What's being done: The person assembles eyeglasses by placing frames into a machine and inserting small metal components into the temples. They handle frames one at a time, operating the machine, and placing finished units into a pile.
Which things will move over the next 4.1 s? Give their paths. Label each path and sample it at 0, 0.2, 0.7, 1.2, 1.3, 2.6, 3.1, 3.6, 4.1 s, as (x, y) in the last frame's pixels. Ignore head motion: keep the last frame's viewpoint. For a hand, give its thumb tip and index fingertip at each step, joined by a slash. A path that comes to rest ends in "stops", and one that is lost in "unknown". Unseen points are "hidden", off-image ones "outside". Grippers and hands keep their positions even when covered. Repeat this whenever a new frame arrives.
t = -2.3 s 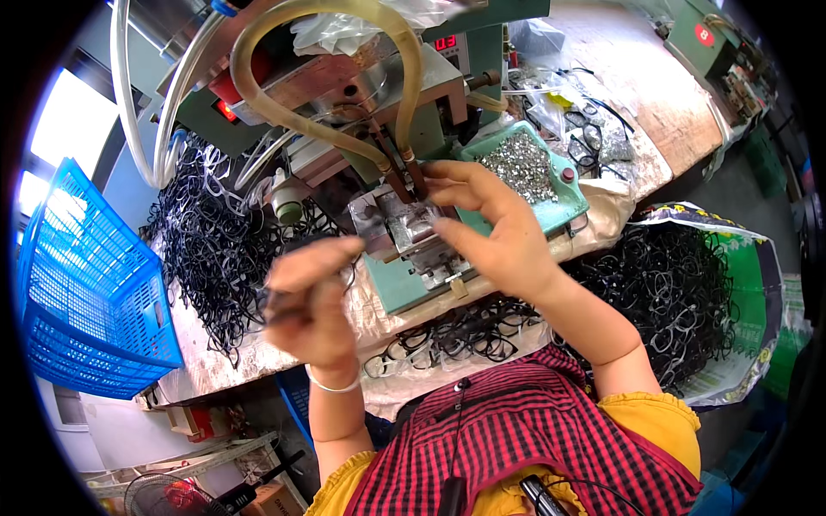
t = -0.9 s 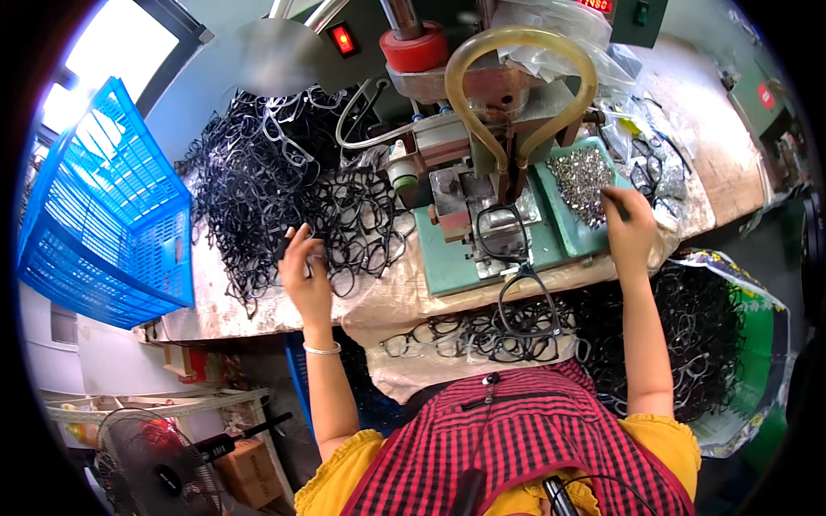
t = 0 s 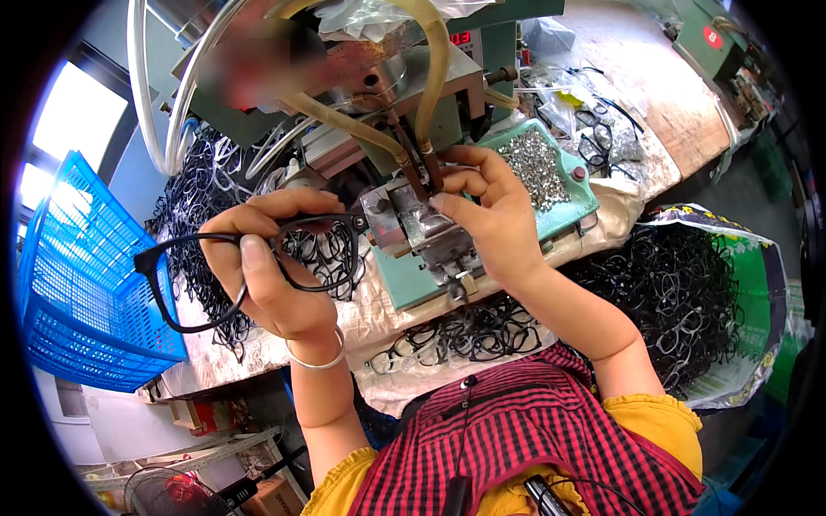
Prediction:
black eyeglass frame: (256, 255) (431, 313) (458, 266) (477, 266) (477, 266) hidden hidden hidden hidden
black eyeglass frame: hidden hidden hidden hidden hidden (237, 272) (455, 265) (460, 270) (460, 270)
left hand: (238, 238)/(262, 218) (406, 262)/(428, 273) (456, 247)/(474, 262) (275, 313)/(278, 310) (293, 282)/(292, 284) (209, 262)/(287, 236) (460, 246)/(478, 262) (336, 329)/(344, 326) (292, 268)/(292, 262)
right hand: (440, 205)/(444, 161) (461, 216)/(451, 175) (499, 158)/(498, 150) (554, 163)/(543, 157) (523, 148)/(514, 143) (440, 211)/(449, 157) (529, 181)/(532, 173) (540, 154)/(536, 148) (550, 179)/(550, 169)

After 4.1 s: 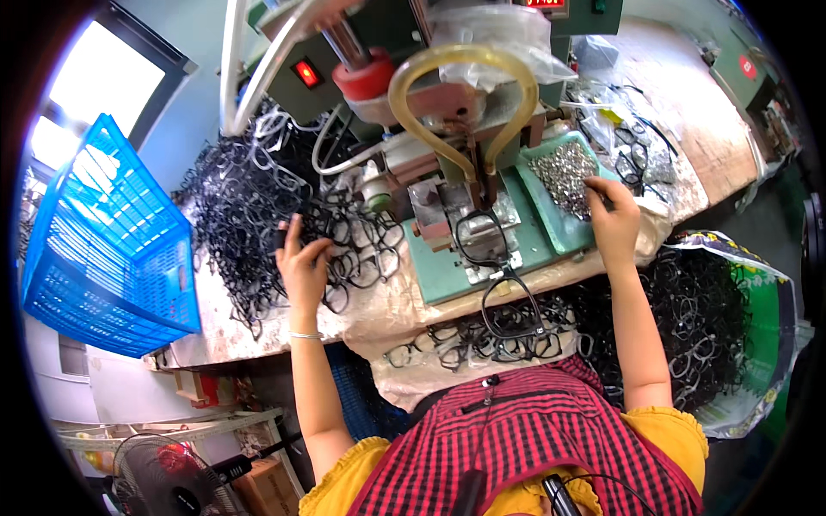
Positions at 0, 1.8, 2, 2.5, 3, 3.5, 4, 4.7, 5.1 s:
black eyeglass frame: hidden hidden hidden hidden (356, 260) (344, 249) (508, 266) stops
left hand: (325, 250)/(326, 244) (398, 314)/(390, 299) (278, 299)/(274, 291) (314, 204)/(304, 213) (343, 245)/(344, 246) (387, 232)/(391, 222) (505, 284)/(516, 265) (297, 236)/(284, 240) (289, 210)/(284, 223)
right hand: (590, 192)/(591, 183) (573, 186)/(570, 177) (606, 188)/(602, 178) (581, 193)/(581, 184) (507, 195)/(513, 169) (503, 213)/(504, 167) (560, 194)/(559, 184) (550, 162)/(548, 155) (607, 211)/(607, 202)

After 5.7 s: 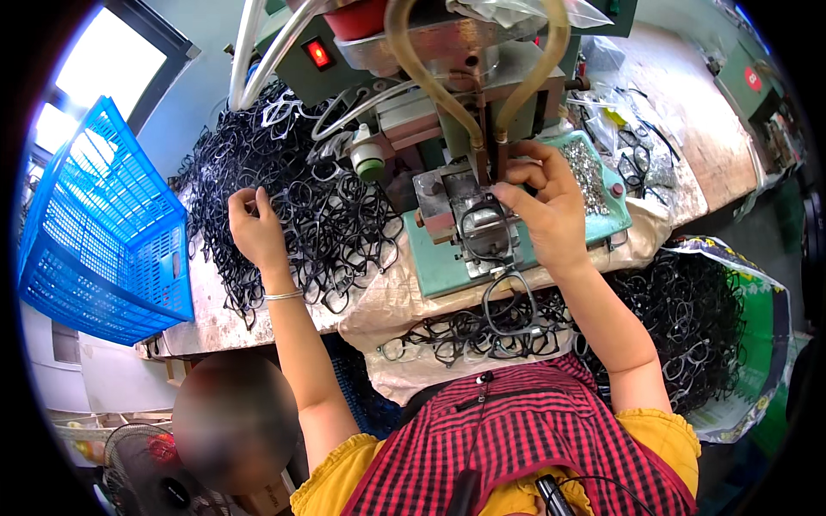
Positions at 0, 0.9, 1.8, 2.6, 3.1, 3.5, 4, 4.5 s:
black eyeglass frame: (258, 201) (266, 278) (322, 216) (349, 235) (508, 262) stops
left hand: (263, 191)/(260, 196) (308, 222)/(311, 214) (330, 221)/(330, 196) (391, 218)/(400, 212) (506, 283)/(516, 266) (419, 437)/(435, 418) (378, 341)/(384, 327) (332, 200)/(329, 203)
right hand: (499, 190)/(510, 151) (562, 183)/(567, 170) (491, 198)/(502, 171) (501, 217)/(518, 159) (590, 220)/(595, 207) (588, 195)/(593, 194) (571, 188)/(572, 179) (541, 199)/(541, 186)

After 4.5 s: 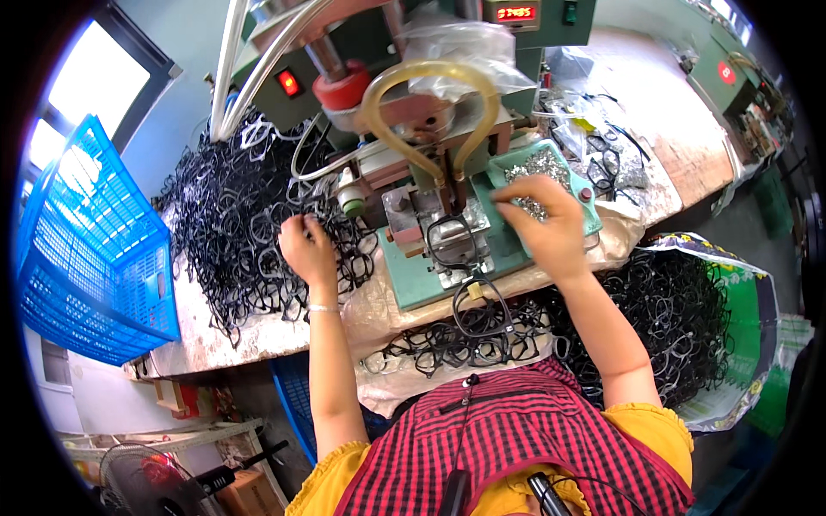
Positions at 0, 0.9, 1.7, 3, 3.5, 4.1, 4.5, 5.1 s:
black eyeglass frame: hidden hidden hidden (328, 254) (474, 272) stops
black eyeglass frame: hidden hidden hidden hidden hidden hidden (258, 242) (333, 304)
left hand: (310, 217)/(307, 220) (472, 289)/(484, 270) (280, 249)/(264, 249) (354, 240)/(361, 231) (471, 288)/(480, 273) (309, 271)/(312, 254) (247, 241)/(246, 221) (296, 269)/(329, 271)
right hand: (507, 208)/(506, 195) (570, 211)/(581, 185) (532, 179)/(530, 171) (473, 218)/(478, 168) (557, 209)/(563, 195) (545, 189)/(543, 181) (571, 218)/(571, 209) (463, 205)/(472, 168)

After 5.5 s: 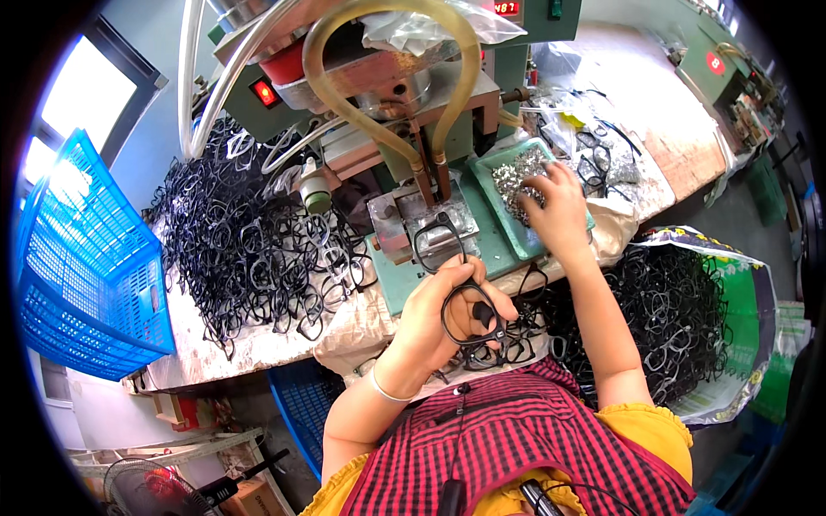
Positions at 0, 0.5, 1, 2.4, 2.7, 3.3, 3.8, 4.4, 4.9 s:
clear eyeglass frame: hidden hidden hidden hidden hidden hidden (275, 239) (280, 260) (460, 283)
left hand: (461, 260)/(477, 276) (437, 310)/(456, 318) (277, 275)/(271, 271) (439, 286)/(448, 278) (456, 299)/(466, 282) (266, 288)/(264, 279) (295, 240)/(293, 248) (277, 273)/(283, 251) (455, 291)/(461, 279)
right hand: (526, 196)/(527, 184) (530, 177)/(529, 167) (520, 182)/(519, 173) (513, 202)/(513, 182) (508, 180)/(511, 172) (539, 173)/(533, 167) (556, 210)/(555, 200) (450, 211)/(460, 168) (523, 200)/(527, 185)

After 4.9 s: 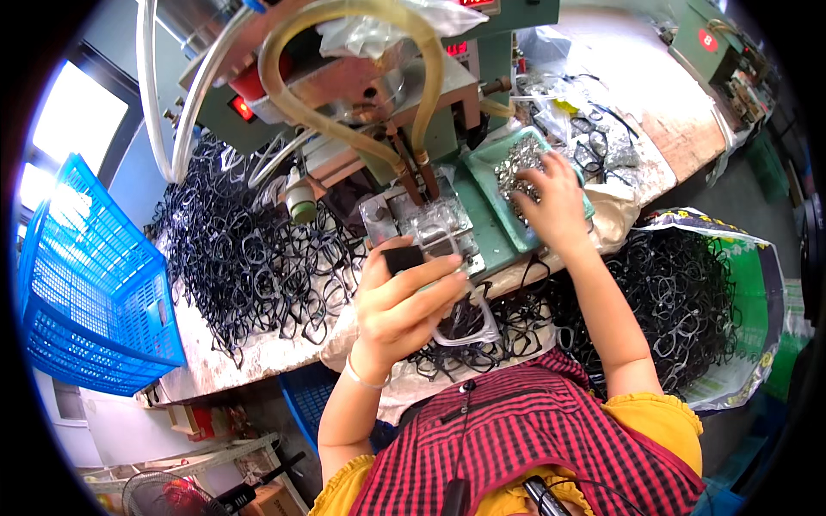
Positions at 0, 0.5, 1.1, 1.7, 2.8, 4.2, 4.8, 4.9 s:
black eyeglass frame: hidden hidden hidden (331, 284) (465, 271) (451, 274) hidden hidden
black eyeglass frame: hidden hidden hidden hidden hidden (345, 284) (424, 331) (328, 303)
left hand: (450, 290)/(454, 278) (364, 315)/(351, 301) (314, 247)/(316, 253) (305, 275)/(320, 277) (453, 256)/(481, 277) (338, 269)/(330, 255) (371, 279)/(399, 273) (303, 284)/(331, 257)
right hand: (518, 191)/(520, 175) (531, 179)/(534, 170) (553, 187)/(554, 179) (450, 203)/(460, 164) (531, 177)/(535, 171) (446, 202)/(454, 167) (423, 216)/(438, 160) (423, 216)/(441, 160)

